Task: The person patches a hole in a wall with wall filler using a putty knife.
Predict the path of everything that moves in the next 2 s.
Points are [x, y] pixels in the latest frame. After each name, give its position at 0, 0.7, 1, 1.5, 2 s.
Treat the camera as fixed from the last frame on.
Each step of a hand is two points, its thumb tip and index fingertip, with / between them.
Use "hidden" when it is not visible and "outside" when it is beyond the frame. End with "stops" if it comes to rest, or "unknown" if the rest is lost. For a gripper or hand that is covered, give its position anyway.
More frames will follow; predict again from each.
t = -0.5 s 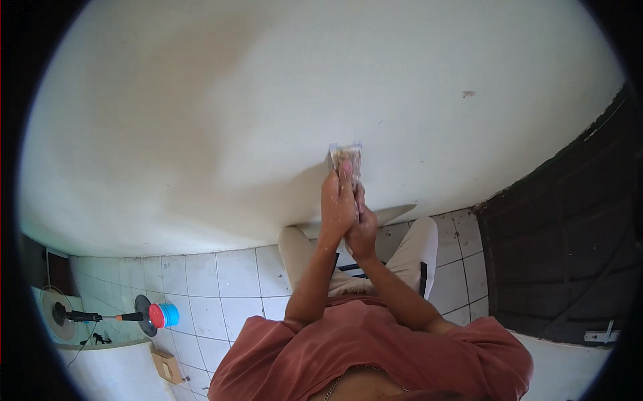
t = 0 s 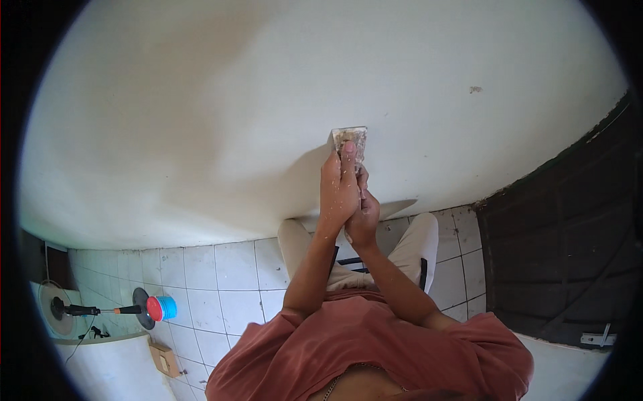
filler-stained metal putty knife: [352, 159] [352, 173] [350, 174] [351, 168] [355, 163]
right hand: [354, 195]/[346, 188] [353, 200]/[346, 192] [358, 196]/[346, 196] stops

